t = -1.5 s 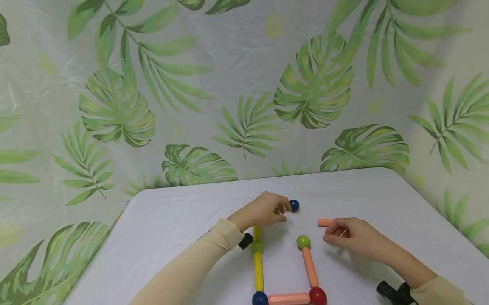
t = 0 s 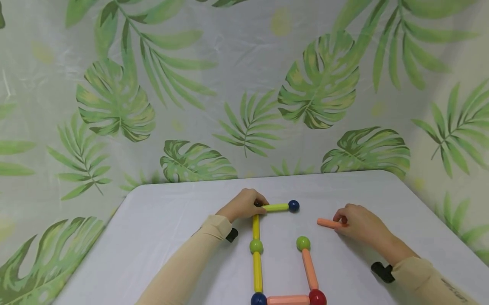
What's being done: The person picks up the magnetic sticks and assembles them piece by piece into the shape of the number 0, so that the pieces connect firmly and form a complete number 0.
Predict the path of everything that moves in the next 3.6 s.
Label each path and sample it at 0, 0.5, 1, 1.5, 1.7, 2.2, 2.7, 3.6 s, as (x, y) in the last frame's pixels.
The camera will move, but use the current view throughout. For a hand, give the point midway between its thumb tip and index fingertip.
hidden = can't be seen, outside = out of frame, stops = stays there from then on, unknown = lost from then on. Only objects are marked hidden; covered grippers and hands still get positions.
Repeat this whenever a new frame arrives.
salmon-pink magnetic stick: (332, 225) (325, 215) (307, 209) (300, 215) (300, 218) stops
right hand: (337, 225) (327, 219) (309, 212) (302, 218) (301, 220) (301, 225) (301, 226) (307, 228)

